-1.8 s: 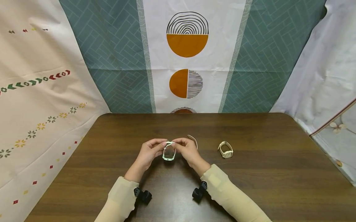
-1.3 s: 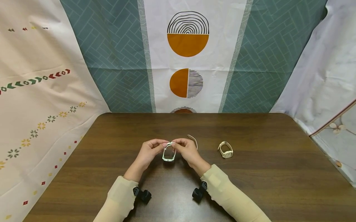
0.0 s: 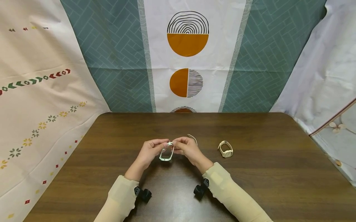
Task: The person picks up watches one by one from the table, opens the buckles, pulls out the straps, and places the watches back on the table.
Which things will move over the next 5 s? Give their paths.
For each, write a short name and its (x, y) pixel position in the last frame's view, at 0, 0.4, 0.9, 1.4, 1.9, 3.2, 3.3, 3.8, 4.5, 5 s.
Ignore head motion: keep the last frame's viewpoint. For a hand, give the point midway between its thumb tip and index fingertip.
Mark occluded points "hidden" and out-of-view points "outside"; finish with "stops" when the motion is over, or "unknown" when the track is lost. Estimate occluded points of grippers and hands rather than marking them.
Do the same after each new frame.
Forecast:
mint green wristwatch: (165, 158) (167, 161) (167, 163) (166, 162) (164, 161) (165, 161) (166, 161) (166, 163) (169, 164) (169, 165)
left hand: (167, 142) (169, 146) (170, 149) stops
right hand: (170, 144) (171, 145) (171, 146) (170, 145) (171, 143) (171, 144) (172, 144) (180, 135) (173, 138) (173, 141)

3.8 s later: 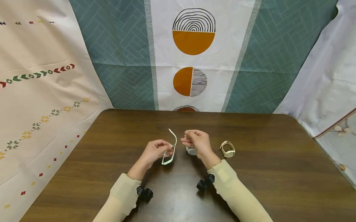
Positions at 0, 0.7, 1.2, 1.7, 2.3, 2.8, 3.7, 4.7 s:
left hand: (170, 147) (172, 148) (172, 147) (172, 149) (172, 149) (170, 146) (165, 141) (159, 137)
right hand: (183, 134) (176, 136) (176, 140) (175, 140) (174, 140) (173, 142) (170, 147) (171, 147)

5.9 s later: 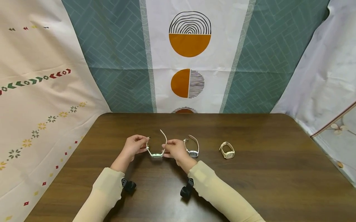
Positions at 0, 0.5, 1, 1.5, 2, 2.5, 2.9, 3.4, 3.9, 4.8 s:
left hand: (146, 139) (147, 142) (148, 143) (149, 144) (148, 138) (163, 131) (182, 128) (206, 133) (217, 142) (221, 149)
right hand: (162, 144) (162, 146) (161, 148) (163, 148) (169, 143) (190, 130) (210, 125) (225, 128) (228, 136) (225, 144)

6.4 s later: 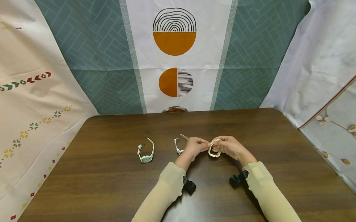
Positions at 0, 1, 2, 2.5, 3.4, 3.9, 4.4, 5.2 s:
beige wristwatch: (214, 155) (211, 158) (213, 160) (214, 161) (215, 162) (215, 161) (215, 162) (212, 164)

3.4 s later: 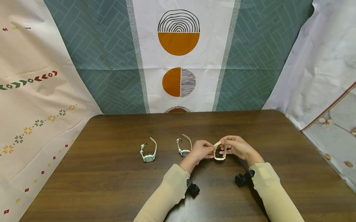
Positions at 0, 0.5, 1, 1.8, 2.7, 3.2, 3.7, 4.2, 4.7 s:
beige wristwatch: (220, 158) (219, 158) (220, 159) (217, 161) (216, 162) (216, 163) (216, 163) (212, 161) (210, 160)

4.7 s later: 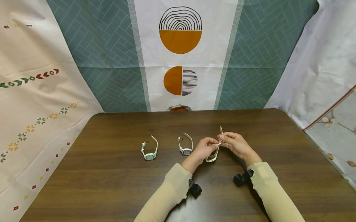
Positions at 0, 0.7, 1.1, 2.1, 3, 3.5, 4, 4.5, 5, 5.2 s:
left hand: (217, 146) (216, 144) (215, 143) (214, 142) (213, 140) (211, 138) (209, 136) (206, 134) (202, 131) (205, 132)
right hand: (218, 137) (217, 139) (215, 144) (215, 147) stops

